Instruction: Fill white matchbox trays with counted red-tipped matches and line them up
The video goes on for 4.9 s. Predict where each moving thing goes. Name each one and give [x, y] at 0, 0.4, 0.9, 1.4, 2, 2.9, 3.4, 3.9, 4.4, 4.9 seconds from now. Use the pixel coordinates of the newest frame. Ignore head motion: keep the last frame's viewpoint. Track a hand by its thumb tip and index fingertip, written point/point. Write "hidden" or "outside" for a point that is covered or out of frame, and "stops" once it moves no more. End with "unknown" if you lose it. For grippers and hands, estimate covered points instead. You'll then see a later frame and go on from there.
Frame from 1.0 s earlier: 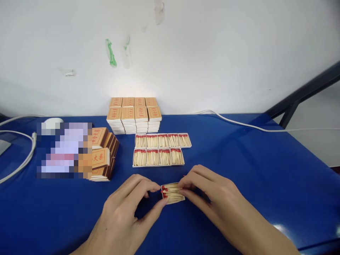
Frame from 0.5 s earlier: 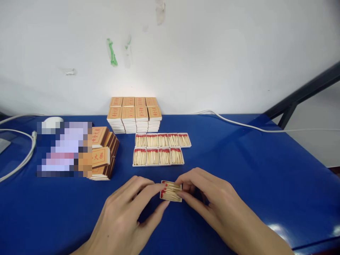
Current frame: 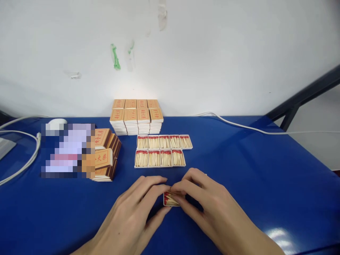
white tray of matches: [172, 199] [174, 195] [174, 195] [173, 196] [171, 196] [171, 196] [170, 196] [173, 199] [175, 199] [195, 178]
small bunch of red-tipped matches: hidden [197, 179] [192, 180] [192, 183] [172, 194] hidden hidden hidden hidden hidden
left hand: [166, 201]/[172, 189] [165, 201]/[173, 190] [165, 202]/[172, 190] [165, 205]/[170, 187] [165, 205]/[170, 179] [165, 203]/[169, 180] [162, 202]/[168, 179] [155, 200]/[166, 177] [156, 197]/[167, 177] [155, 199]/[167, 180]
right hand: [175, 194]/[171, 200] [199, 179]/[196, 171] [201, 180]/[199, 183] [204, 186]/[199, 186] [190, 192]/[181, 201] [185, 194]/[175, 197] [178, 189]/[175, 196] [174, 216]/[174, 193] [177, 209]/[176, 190] [191, 186]/[195, 171]

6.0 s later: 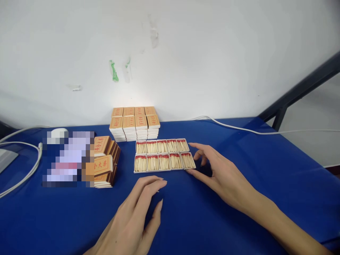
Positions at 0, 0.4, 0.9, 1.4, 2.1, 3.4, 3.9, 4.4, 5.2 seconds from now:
left hand: [157, 202]/[165, 184] [152, 195]/[145, 163] [153, 194]/[138, 158] stops
right hand: [189, 167]/[189, 145] [191, 161]/[192, 139] [195, 150]/[188, 138] [193, 153]/[186, 139] [194, 153]/[187, 138] [195, 149]/[190, 138] [198, 147]/[193, 141] [197, 146]/[192, 146] [196, 147]/[191, 146]

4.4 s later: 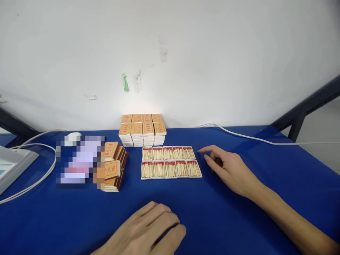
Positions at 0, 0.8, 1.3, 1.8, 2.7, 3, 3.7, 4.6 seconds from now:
white tray of matches: [194, 169] [194, 169] [194, 169] [194, 169] [194, 168] [195, 169] [197, 170] [204, 160]
orange matchbox sleeve: [109, 170] [109, 170] [109, 170] [128, 191] [164, 230] [162, 225] [163, 226] [160, 208]
left hand: [171, 229]/[184, 230] [176, 229]/[182, 232] [131, 174]/[126, 165] unknown
right hand: [204, 155]/[199, 154] [204, 156]/[198, 154] [204, 157]/[198, 154] [204, 157]/[198, 153] [198, 163]/[194, 154] [198, 164]/[193, 152] [199, 161]/[195, 152] [204, 165]/[203, 157]

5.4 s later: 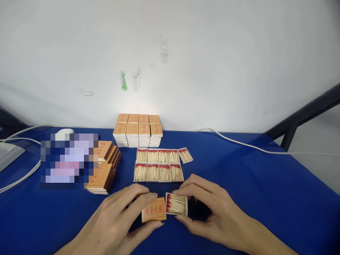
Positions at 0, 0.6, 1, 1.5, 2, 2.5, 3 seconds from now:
white tray of matches: [176, 205] [177, 213] [177, 226] [180, 239] hidden hidden hidden
orange matchbox sleeve: [154, 210] [155, 212] [159, 222] [168, 220] [170, 222] [180, 221] [196, 187]
left hand: [159, 214]/[160, 198] [156, 215]/[162, 200] [161, 230]/[167, 210] [163, 248]/[172, 196] outside/[167, 193] [159, 240]/[169, 194] [155, 218]/[163, 212]
right hand: [180, 213]/[175, 199] [180, 222]/[173, 209] outside/[168, 205] outside/[167, 191] outside/[164, 195] [173, 248]/[179, 208] [192, 196]/[195, 180]

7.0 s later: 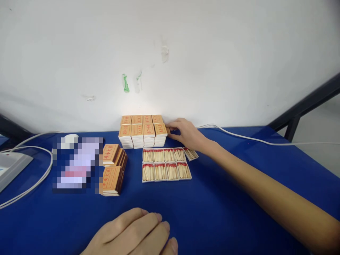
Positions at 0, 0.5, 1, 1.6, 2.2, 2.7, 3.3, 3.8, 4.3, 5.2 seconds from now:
orange matchbox sleeve: [168, 130] [173, 132] stops
white tray of matches: [191, 154] [191, 154] [191, 154] [191, 154] [191, 154] [191, 154] [191, 154] [190, 153] [193, 153] [197, 158]
orange matchbox sleeve: [109, 152] [109, 152] [109, 152] [109, 152] [106, 159] [126, 190] [155, 222] [159, 217] [160, 212] [160, 232]
right hand: [165, 135]/[164, 128] [175, 134]/[170, 132] [177, 135]/[176, 131] [177, 137]/[176, 129] [177, 136]/[176, 128] [176, 136]/[174, 128] [179, 135]/[177, 127] [193, 158]/[188, 141] [197, 161]/[189, 147] [196, 166]/[188, 146]

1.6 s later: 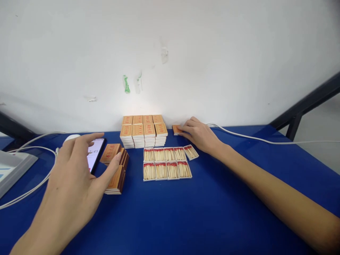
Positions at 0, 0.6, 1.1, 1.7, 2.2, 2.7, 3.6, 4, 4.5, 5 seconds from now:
white tray of matches: [191, 152] [191, 152] [191, 152] [191, 152] [190, 152] [193, 153] [197, 158] [197, 156] [197, 151] [186, 178]
orange matchbox sleeve: [110, 152] [108, 158] [128, 189] [156, 220] [160, 215] [161, 210] [161, 229] [163, 227] [161, 211] [162, 200]
left hand: [117, 154]/[102, 138] [116, 155]/[115, 150] [134, 183]/[141, 173] [157, 238]/[169, 198] [156, 228]/[168, 198] [165, 215]/[168, 197] [154, 238]/[170, 225] [157, 236]/[173, 219] [161, 214]/[170, 206] [165, 205]/[169, 190]
right hand: [178, 136]/[177, 129] [178, 136]/[176, 128] [176, 136]/[175, 127] [179, 135]/[177, 126] [193, 157]/[188, 140] [197, 160]/[189, 146] [196, 165]/[188, 145] [198, 161]/[194, 151] [198, 155]/[199, 150] [191, 189]/[189, 174]

